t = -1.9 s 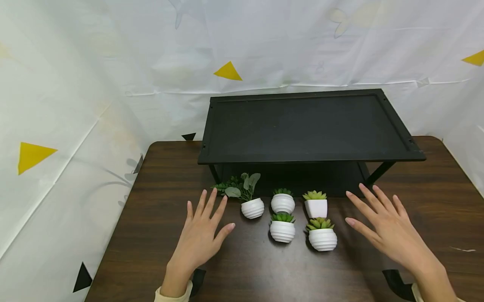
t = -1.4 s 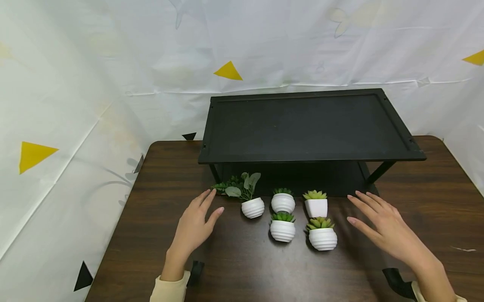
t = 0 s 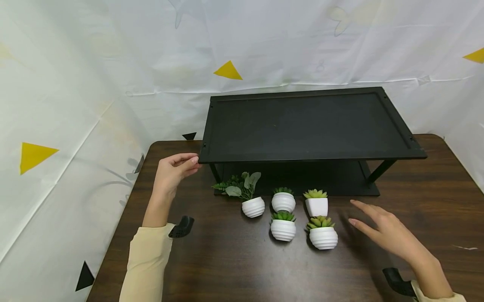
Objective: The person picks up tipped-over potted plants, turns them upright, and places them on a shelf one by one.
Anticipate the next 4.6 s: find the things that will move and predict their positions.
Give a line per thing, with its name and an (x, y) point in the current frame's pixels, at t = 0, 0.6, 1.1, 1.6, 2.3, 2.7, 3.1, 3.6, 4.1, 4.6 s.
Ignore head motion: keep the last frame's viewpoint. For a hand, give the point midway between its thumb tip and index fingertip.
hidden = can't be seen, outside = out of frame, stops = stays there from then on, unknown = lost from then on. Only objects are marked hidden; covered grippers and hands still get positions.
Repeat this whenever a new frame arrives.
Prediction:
pink-green succulent in round white ribbed pot: (323, 234) (323, 234) (323, 234) (323, 234) (322, 234) (322, 235) (325, 234) (341, 230) (350, 222) (350, 217)
right hand: (347, 208) (345, 211) (338, 218) (329, 225) (325, 229) (323, 228) (328, 227) (344, 223) (352, 217) (353, 214)

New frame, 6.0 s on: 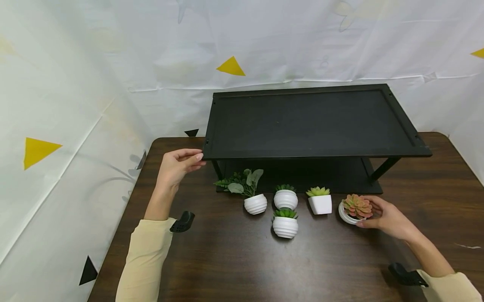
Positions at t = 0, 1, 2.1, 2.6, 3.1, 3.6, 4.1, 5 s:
pink-green succulent in round white ribbed pot: (354, 211) (353, 208) (350, 193) (343, 182) (337, 175) (329, 167) (318, 157) (300, 144)
right hand: (353, 207) (351, 205) (347, 194) (340, 184) (335, 179) (327, 172) (317, 164) (301, 150)

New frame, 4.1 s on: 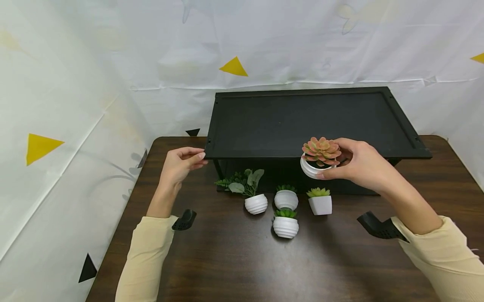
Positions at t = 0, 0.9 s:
pink-green succulent in round white ribbed pot: (319, 158) (302, 145)
right hand: (318, 165) (303, 151)

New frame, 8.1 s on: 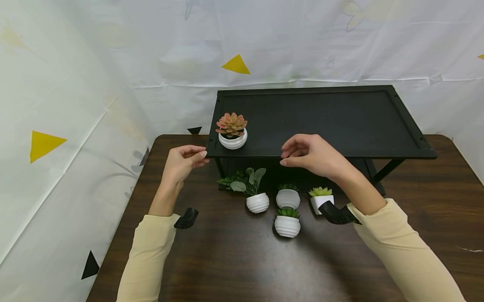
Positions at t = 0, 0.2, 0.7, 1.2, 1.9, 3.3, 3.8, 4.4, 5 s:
right hand: (282, 158) (285, 159) (290, 165) (296, 175) (308, 188) (325, 199) stops

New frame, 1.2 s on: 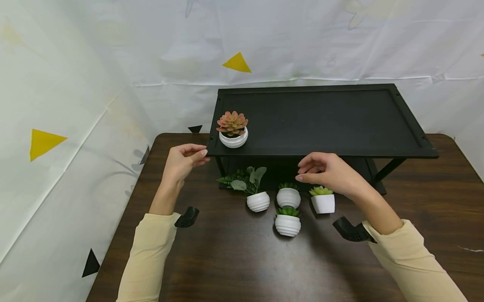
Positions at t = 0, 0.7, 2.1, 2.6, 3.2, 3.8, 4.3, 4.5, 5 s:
right hand: (297, 174) (309, 187) (326, 198) stops

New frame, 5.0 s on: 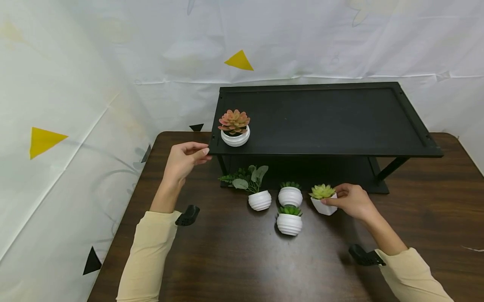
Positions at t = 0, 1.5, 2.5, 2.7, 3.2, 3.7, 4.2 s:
light green succulent in square white pot: (324, 200) (326, 200) (325, 200) (325, 200) (329, 201) (331, 199) (335, 193)
right hand: (325, 195) (329, 201) (328, 201) (328, 202) (331, 203) (333, 202) (337, 196)

